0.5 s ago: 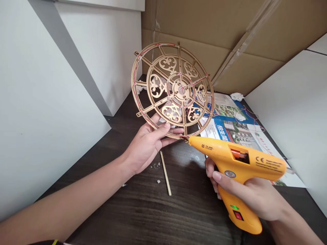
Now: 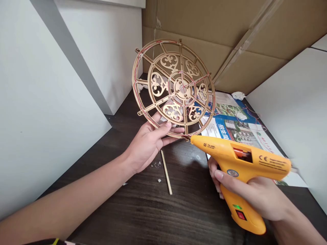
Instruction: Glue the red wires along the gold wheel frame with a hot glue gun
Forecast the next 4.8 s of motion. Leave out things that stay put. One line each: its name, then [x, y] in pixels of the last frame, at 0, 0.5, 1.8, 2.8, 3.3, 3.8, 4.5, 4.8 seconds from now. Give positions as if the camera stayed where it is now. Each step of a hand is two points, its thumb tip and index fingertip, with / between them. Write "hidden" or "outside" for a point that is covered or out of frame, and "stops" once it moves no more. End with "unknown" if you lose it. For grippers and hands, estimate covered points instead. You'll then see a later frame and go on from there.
gold wheel frame with red wires: [175, 88] [174, 89] [175, 93] [179, 89] [180, 92] [179, 94] stops
yellow hot glue gun: [238, 165] [238, 165] [246, 165] [288, 152] [319, 163] outside outside outside
left hand: [174, 123]/[178, 111] [174, 122]/[177, 111] [175, 123]/[178, 111] [180, 117]/[180, 116] [178, 117]/[177, 116] [177, 116]/[178, 116] stops
right hand: [215, 174]/[211, 177] [215, 173]/[212, 177] [233, 180]/[223, 183] outside/[250, 143] unknown

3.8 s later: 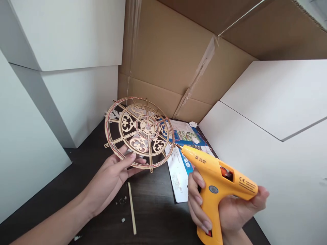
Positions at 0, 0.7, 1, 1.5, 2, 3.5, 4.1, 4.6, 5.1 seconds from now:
yellow hot glue gun: [216, 182] [227, 187] [226, 186] [227, 186] [204, 196] [190, 192] stops
right hand: [268, 192]/[206, 189] [267, 186]/[217, 196] [266, 185]/[217, 194] [261, 184]/[218, 194] [204, 222]/[179, 203] [181, 209]/[179, 207] [178, 204]/[176, 209] [180, 202]/[177, 204] [179, 201]/[177, 204]

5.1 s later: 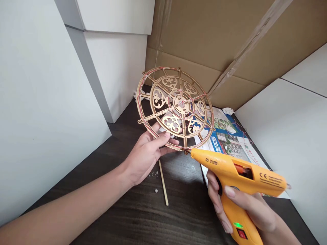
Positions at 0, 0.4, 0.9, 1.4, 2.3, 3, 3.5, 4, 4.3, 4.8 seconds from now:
gold wheel frame with red wires: [176, 108] [177, 108] [178, 108] [178, 109] [180, 108] [180, 109] [183, 109] [185, 108] [185, 109] [182, 111]
yellow hot glue gun: [238, 182] [233, 182] [231, 185] [231, 187] [232, 188] [233, 188] [234, 188] [234, 189] [236, 189] [235, 192]
left hand: [173, 131]/[176, 126] [174, 133]/[175, 125] [176, 133]/[177, 128] [177, 133]/[179, 127] [173, 129]/[178, 124] [170, 128]/[176, 126] [168, 127]/[175, 126] [164, 125]/[173, 124] stops
right hand: [223, 188]/[218, 190] [223, 186]/[212, 194] [221, 190]/[205, 196] [219, 191]/[202, 199] [215, 190]/[202, 203] [216, 193]/[209, 205] [215, 191]/[207, 203] [213, 189]/[210, 206] [216, 190]/[211, 208] [213, 193]/[208, 210]

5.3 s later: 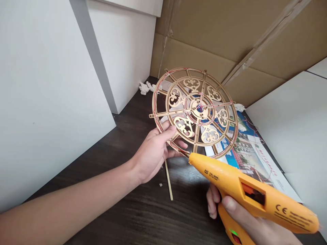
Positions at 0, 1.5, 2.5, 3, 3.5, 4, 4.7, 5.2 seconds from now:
right hand: [220, 197]/[215, 213] [221, 203]/[216, 216] [222, 201]/[217, 213] [223, 199]/[220, 214] [223, 202]/[213, 212] [228, 208]/[212, 207] [234, 211]/[206, 203] [230, 210]/[210, 209]

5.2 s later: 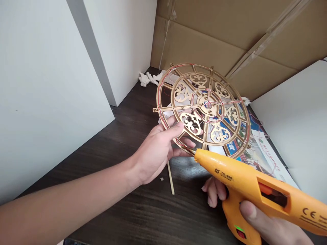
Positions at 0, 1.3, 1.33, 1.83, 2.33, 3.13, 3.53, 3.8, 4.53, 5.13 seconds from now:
gold wheel frame with red wires: [204, 109] [186, 84] [188, 84] [230, 99] [227, 102] [236, 116] [228, 107] [227, 108] [223, 110] [223, 112]
yellow hot glue gun: [262, 199] [309, 169] [294, 163] [244, 166] [253, 157] stops
left hand: [187, 121]/[192, 123] [182, 110]/[183, 98] [186, 113]/[184, 97] [204, 145]/[197, 101] [210, 150]/[195, 104] [207, 156]/[200, 110] [203, 163]/[196, 108] [199, 161]/[193, 111] [198, 163]/[196, 115] [199, 161]/[196, 116]
right hand: [240, 210]/[216, 205] outside/[268, 150] [311, 147]/[258, 149] [243, 147]/[241, 173] unknown

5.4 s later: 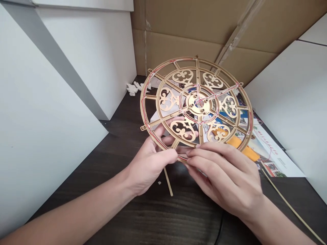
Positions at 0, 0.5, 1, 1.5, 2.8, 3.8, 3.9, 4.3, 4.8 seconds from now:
gold wheel frame with red wires: [197, 109] [195, 108] [190, 108] [204, 94] [194, 109] [193, 105] [187, 103] [182, 102] [195, 99]
left hand: [183, 157]/[179, 113] [180, 156]/[168, 108] [182, 156]/[175, 110] [185, 157]/[180, 119] [190, 156]/[186, 119] [192, 157]/[185, 123] [191, 156]/[182, 119] [188, 154]/[179, 120] [191, 155]/[186, 121]
right hand: [190, 164]/[188, 158] [193, 163]/[195, 160] [194, 158]/[192, 154] [193, 167]/[188, 158] [203, 160]/[202, 159] [200, 164]/[198, 161] [201, 161]/[197, 158] [200, 160]/[192, 156] [201, 162]/[190, 158]

